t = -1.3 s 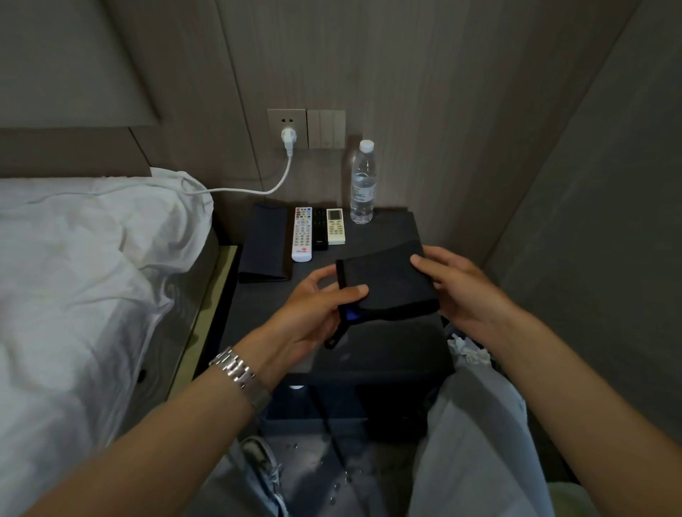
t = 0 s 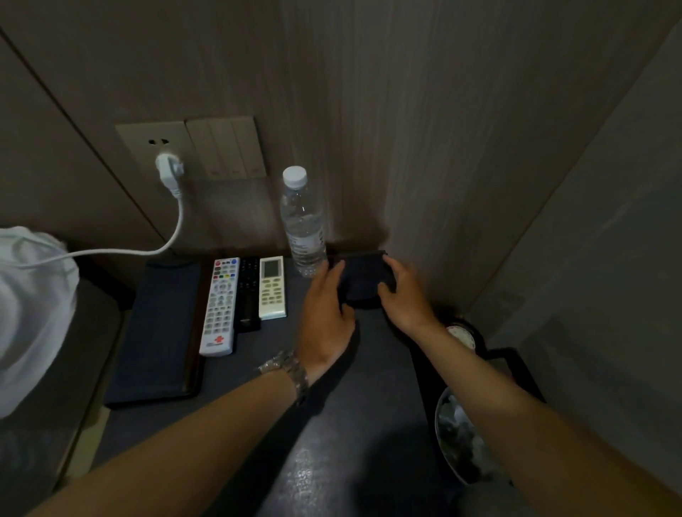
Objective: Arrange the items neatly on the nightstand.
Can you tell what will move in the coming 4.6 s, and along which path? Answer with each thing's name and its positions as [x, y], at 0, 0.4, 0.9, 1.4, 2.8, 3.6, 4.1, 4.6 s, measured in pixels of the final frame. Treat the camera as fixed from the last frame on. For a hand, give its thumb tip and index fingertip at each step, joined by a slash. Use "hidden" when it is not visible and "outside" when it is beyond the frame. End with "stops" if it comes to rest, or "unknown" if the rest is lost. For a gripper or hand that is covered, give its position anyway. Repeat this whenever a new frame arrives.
black fabric pouch: [362, 278] [359, 274] [360, 269] [358, 274] [350, 269] [348, 269] [348, 269] [342, 275]
left hand: [342, 306]/[339, 262] [359, 304]/[355, 277] [358, 299]/[353, 272] [353, 305]/[352, 274] [303, 286]/[322, 254] [334, 309]/[330, 274] [333, 316]/[331, 278] [328, 320]/[330, 300]
right hand: [382, 283]/[384, 256] [364, 299]/[368, 270] [360, 297]/[367, 267] [358, 300]/[364, 271] [343, 299]/[351, 267] [345, 301]/[352, 269] [345, 305]/[353, 272] [328, 307]/[332, 274]

